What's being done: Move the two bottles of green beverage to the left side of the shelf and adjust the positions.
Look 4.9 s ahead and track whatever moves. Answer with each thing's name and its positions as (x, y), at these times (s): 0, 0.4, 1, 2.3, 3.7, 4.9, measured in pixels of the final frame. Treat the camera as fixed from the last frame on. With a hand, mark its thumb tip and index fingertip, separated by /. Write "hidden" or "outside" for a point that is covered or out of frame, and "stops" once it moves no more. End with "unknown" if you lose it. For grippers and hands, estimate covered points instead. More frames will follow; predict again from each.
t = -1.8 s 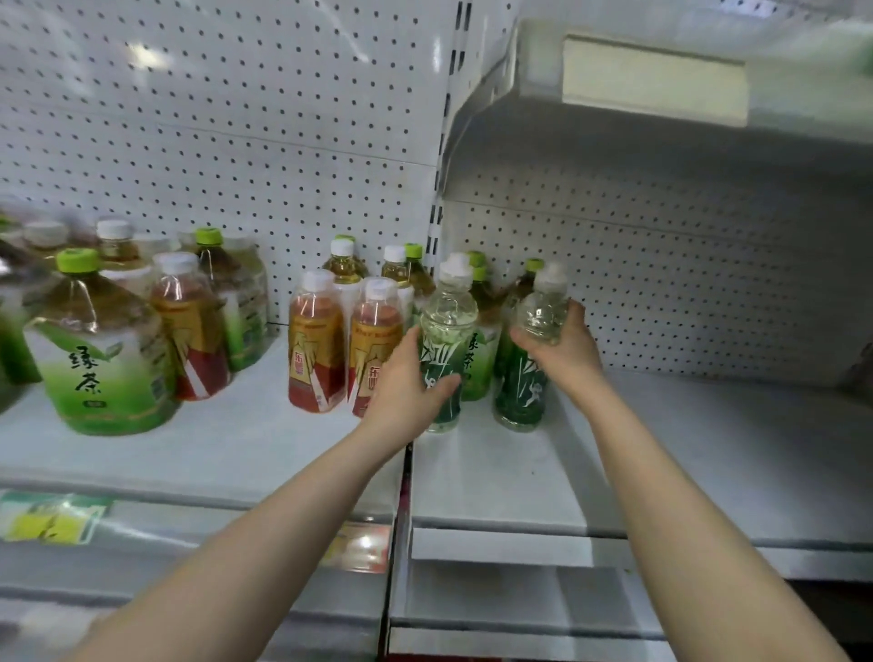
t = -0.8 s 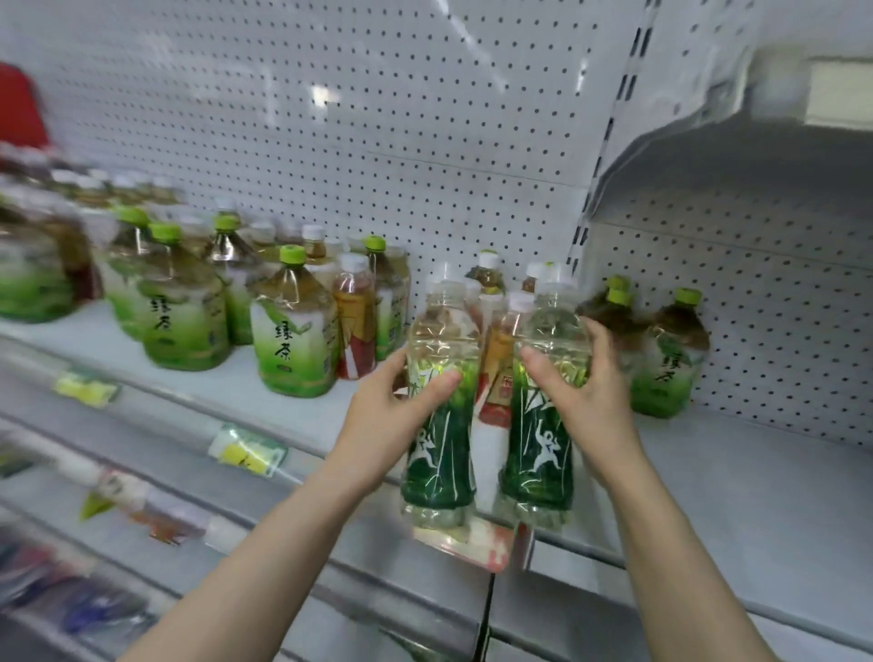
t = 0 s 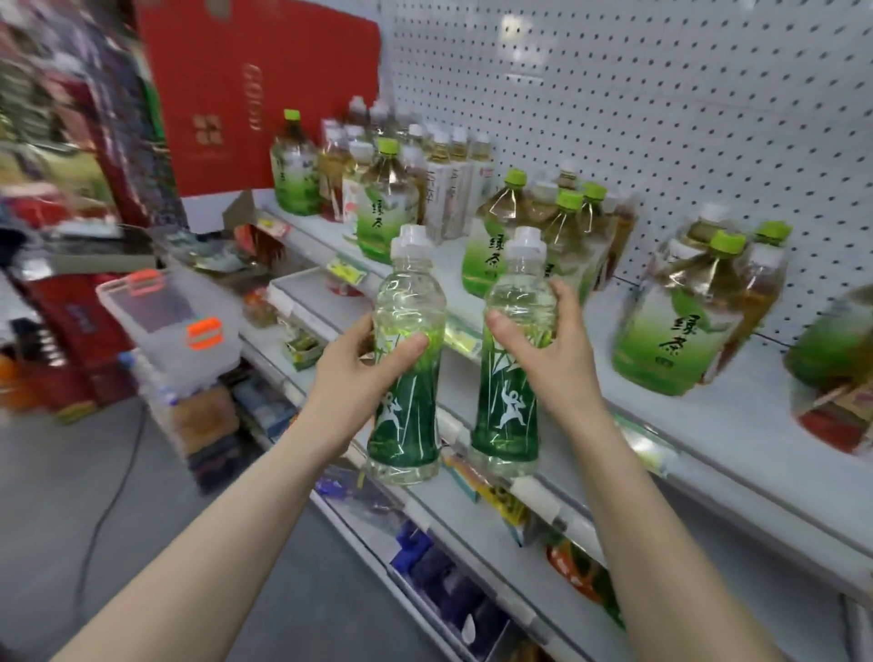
clear sports drink bottle with dark green label: (406, 362) (309, 255) (230, 166) (250, 125) (232, 108) (225, 96)
clear sports drink bottle with dark green label: (514, 355) (405, 269) (323, 184) (355, 125) (344, 140) (344, 140)
amber drink bottle with gold and red label: hidden hidden (344, 171) (344, 171) (344, 171) (309, 177)
left hand: (424, 333)/(414, 315) (324, 245)/(319, 236) (255, 169)/(259, 170) (278, 144)/(292, 141) (284, 147)/(297, 135) (286, 145)/(279, 119)
right hand: (489, 311)/(543, 271) (381, 237)/(425, 205) (301, 151)/(353, 139) (343, 110)/(375, 103) (268, 108)/(315, 110) (288, 126)/(311, 113)

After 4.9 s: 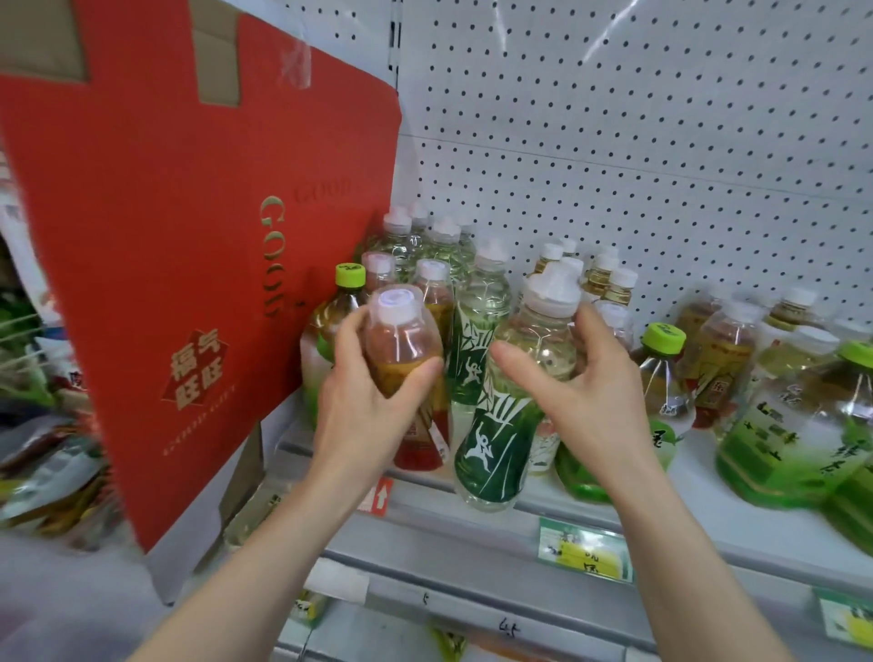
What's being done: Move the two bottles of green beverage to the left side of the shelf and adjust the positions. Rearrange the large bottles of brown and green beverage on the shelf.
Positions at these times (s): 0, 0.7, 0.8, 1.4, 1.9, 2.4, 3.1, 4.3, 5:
clear sports drink bottle with dark green label: (518, 389) (449, 358) (470, 343) stops
amber drink bottle with gold and red label: (408, 379) (333, 410) (328, 410) (296, 457) (308, 475) (588, 578) outside outside outside
large green tea bottle: (333, 341) (333, 341) (333, 341) (353, 356) (414, 392) (820, 608) outside outside outside
left hand: (436, 366)/(380, 307) (356, 386)/(308, 325) (349, 383)/(307, 324) (300, 422)/(272, 364) (305, 451)/(275, 389) (673, 585)/(590, 478) outside outside outside
right hand: (492, 348)/(527, 309) (437, 310)/(502, 240) (431, 308)/(464, 250) (322, 374)/(383, 341) (390, 419)/(467, 355) (815, 632)/(826, 534) outside outside outside

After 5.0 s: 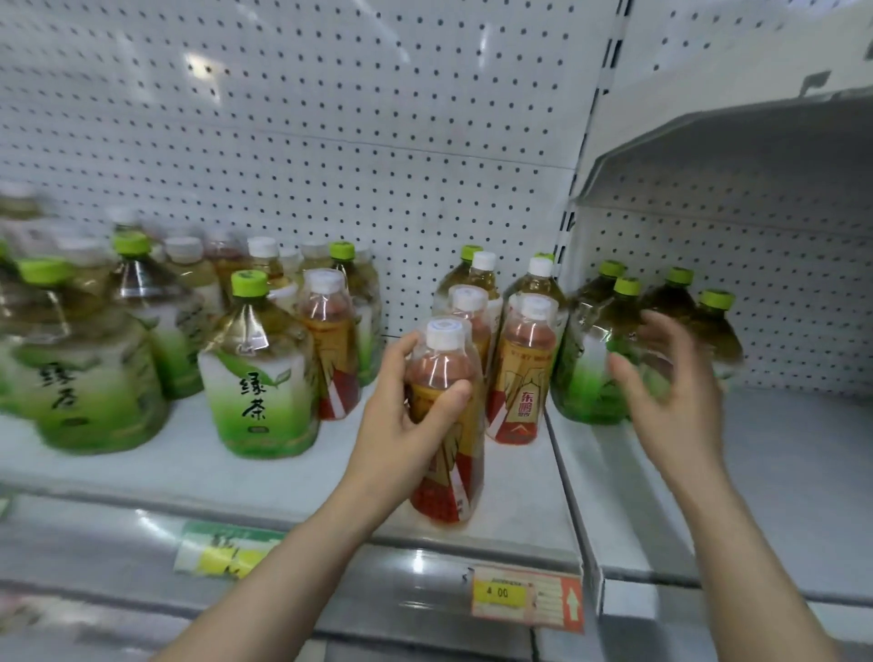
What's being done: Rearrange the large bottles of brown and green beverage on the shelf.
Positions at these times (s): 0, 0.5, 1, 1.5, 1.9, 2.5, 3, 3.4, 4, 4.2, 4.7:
amber drink bottle with gold and red label: (445, 423) (356, 416) (367, 380) (205, 368) (172, 368) (178, 352) stops
large green tea bottle: (259, 371) (259, 371) (247, 374) outside outside outside (463, 438) (631, 406) (615, 389) (582, 389) (582, 389)
amber drink bottle with gold and red label: (468, 317) (468, 317) (468, 317) (468, 317) (468, 317) (468, 317) (468, 317) (459, 363) (459, 363) (455, 361) (367, 385)
amber drink bottle with gold and red label: (522, 371) (522, 371) (522, 371) (522, 371) (522, 371) (522, 371) (522, 371) (522, 371) (522, 371) (522, 371) (503, 371)
left hand: (468, 387)/(440, 333) (347, 380)/(317, 312) (268, 391)/(222, 322) outside outside (57, 491)/(92, 372) (433, 377)/(424, 293) (480, 345)/(457, 269) (477, 345)/(458, 282) (479, 354)/(458, 285) (385, 375)/(345, 287)
right hand: (610, 357)/(645, 309) (345, 450)/(363, 382) (337, 415)/(377, 359) (160, 390)/(216, 340) (125, 387)/(204, 319) outside/(102, 337) (497, 351)/(553, 319) (621, 355)/(679, 329) (634, 347)/(663, 337) (589, 338)/(625, 306) (475, 338)/(530, 299)

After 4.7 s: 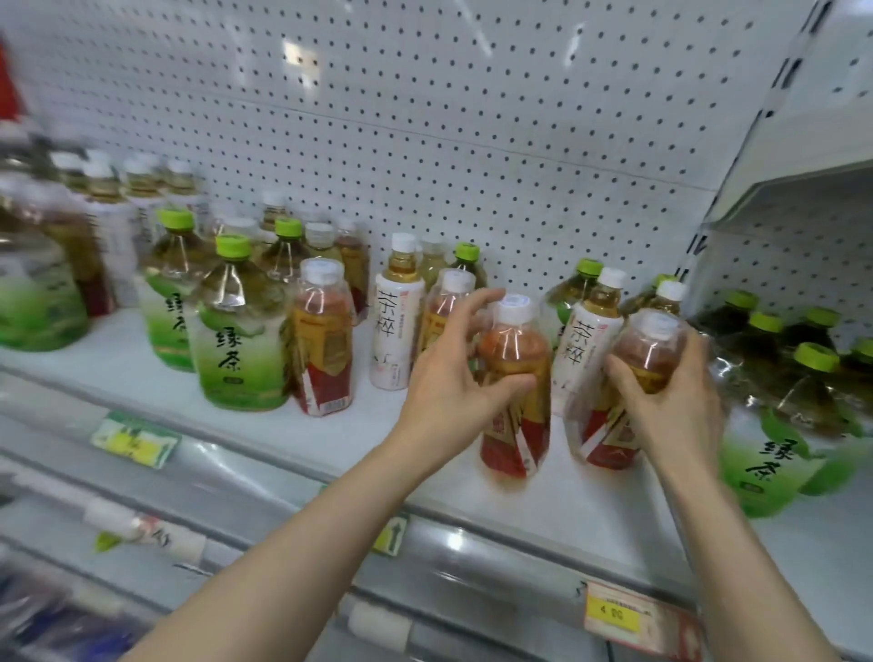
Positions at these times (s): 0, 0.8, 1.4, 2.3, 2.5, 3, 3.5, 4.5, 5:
amber drink bottle with gold and red label: (514, 389) outside (119, 266) (52, 202) (52, 202) (52, 202) (52, 202) (52, 202) hidden
amber drink bottle with gold and red label: (628, 392) (201, 357) (147, 297) (125, 310) (141, 307) (164, 287) (165, 298) stops
large green tea bottle: (175, 293) (175, 293) (175, 293) (29, 287) outside (1, 280) outside outside (276, 363)
small yellow tea bottle with illustrated label: hidden hidden (181, 234) (181, 234) (181, 234) (208, 249) (231, 262) (173, 254) (477, 363)
left hand: (534, 382)/(507, 293) outside (143, 257)/(118, 193) (74, 308)/(72, 230) (41, 309)/(33, 228) (50, 306)/(42, 225) (46, 299)/(46, 220) (9, 212)/(75, 163) (297, 373)/(313, 275)
right hand: (608, 356)/(667, 324) (119, 276)/(232, 254) (61, 222)/(167, 197) (62, 256)/(127, 227) (87, 263)/(141, 236) (133, 196)/(188, 214) (246, 247)/(274, 231) (239, 123)/(297, 161) (523, 301)/(552, 289)

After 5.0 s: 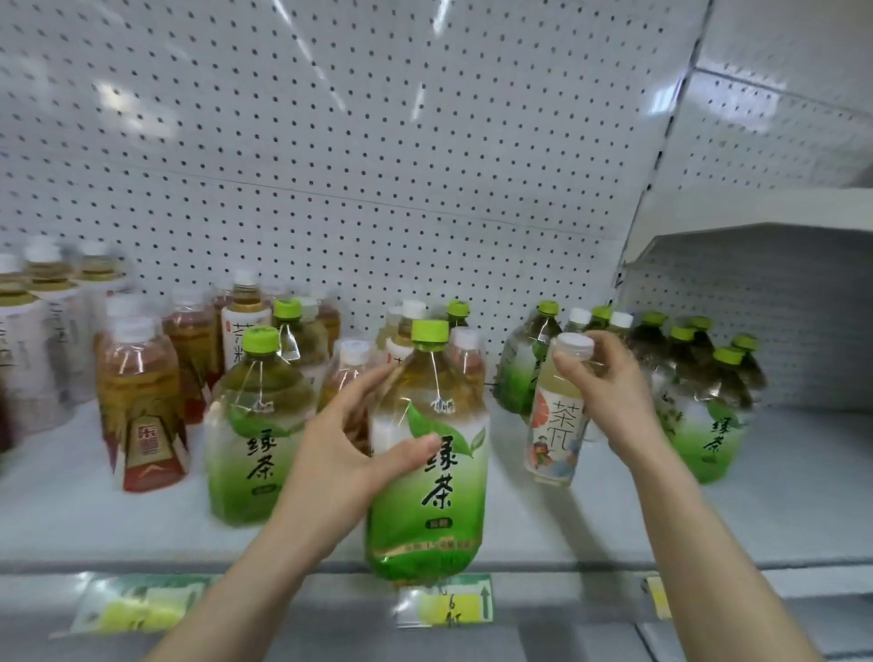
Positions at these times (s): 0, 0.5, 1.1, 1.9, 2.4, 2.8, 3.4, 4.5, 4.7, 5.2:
large green tea bottle: (427, 457) (456, 437) (445, 434) (449, 439) (442, 438) (438, 438) (434, 437) (628, 455) (632, 452) (671, 447)
small yellow tea bottle with illustrated label: (559, 412) (529, 416) (527, 410) (522, 378) stops
large green tea bottle: (456, 321) (456, 321) (456, 321) (471, 353) (506, 265) (574, 393) (562, 438) (771, 427) (768, 419) (771, 418)
left hand: (450, 462)/(406, 361) (474, 443)/(432, 369) (465, 452)/(427, 373) (477, 447)/(421, 375) (480, 444)/(413, 371) (470, 443)/(416, 371) (471, 449)/(425, 374) (705, 467)/(644, 395) (706, 466)/(656, 392) (751, 454)/(686, 375)
right hand: (556, 351)/(569, 336) (525, 370)/(537, 353) (526, 363)/(538, 349) (435, 326)/(466, 329) (522, 191)/(525, 205) (579, 300)/(568, 314) (537, 405)/(562, 365) (770, 396)/(778, 369) (775, 390)/(766, 365) (726, 391)/(713, 377)

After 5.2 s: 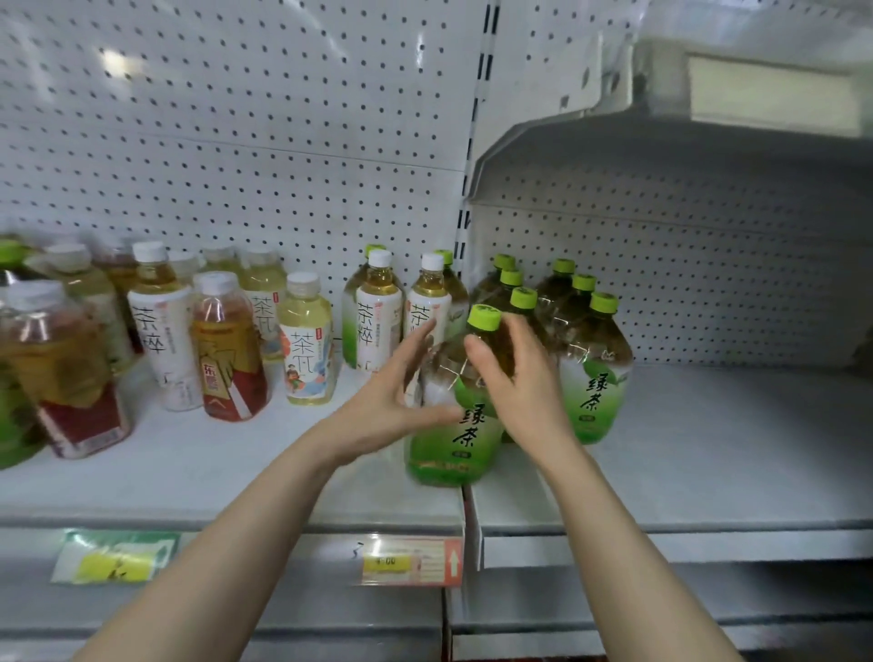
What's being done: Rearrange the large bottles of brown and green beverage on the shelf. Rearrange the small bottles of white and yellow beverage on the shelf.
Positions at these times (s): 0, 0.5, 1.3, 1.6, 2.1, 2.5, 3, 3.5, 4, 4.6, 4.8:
large green tea bottle: (460, 403) (468, 409) (432, 353) (434, 347) (451, 333) (451, 333) (451, 333) hidden hidden hidden hidden
slim tea bottle with white label: (427, 307) (432, 334) (277, 385) (282, 382) (255, 388) (87, 415) outside outside outside outside outside
slim tea bottle with white label: (378, 314) (378, 314) (378, 314) (378, 314) (367, 326) (297, 362) outside outside outside outside outside
left hand: (466, 409)/(442, 321) (459, 295)/(444, 283) (283, 330)/(270, 298) (288, 327)/(285, 313) (238, 328)/(240, 312) (14, 333)/(27, 318) outside outside outside outside outside
right hand: (467, 337)/(474, 322) (461, 352)/(474, 344) (421, 271)/(449, 280) (424, 268)/(454, 273) (362, 267)/(388, 258) (299, 271)/(311, 269) outside outside outside outside outside

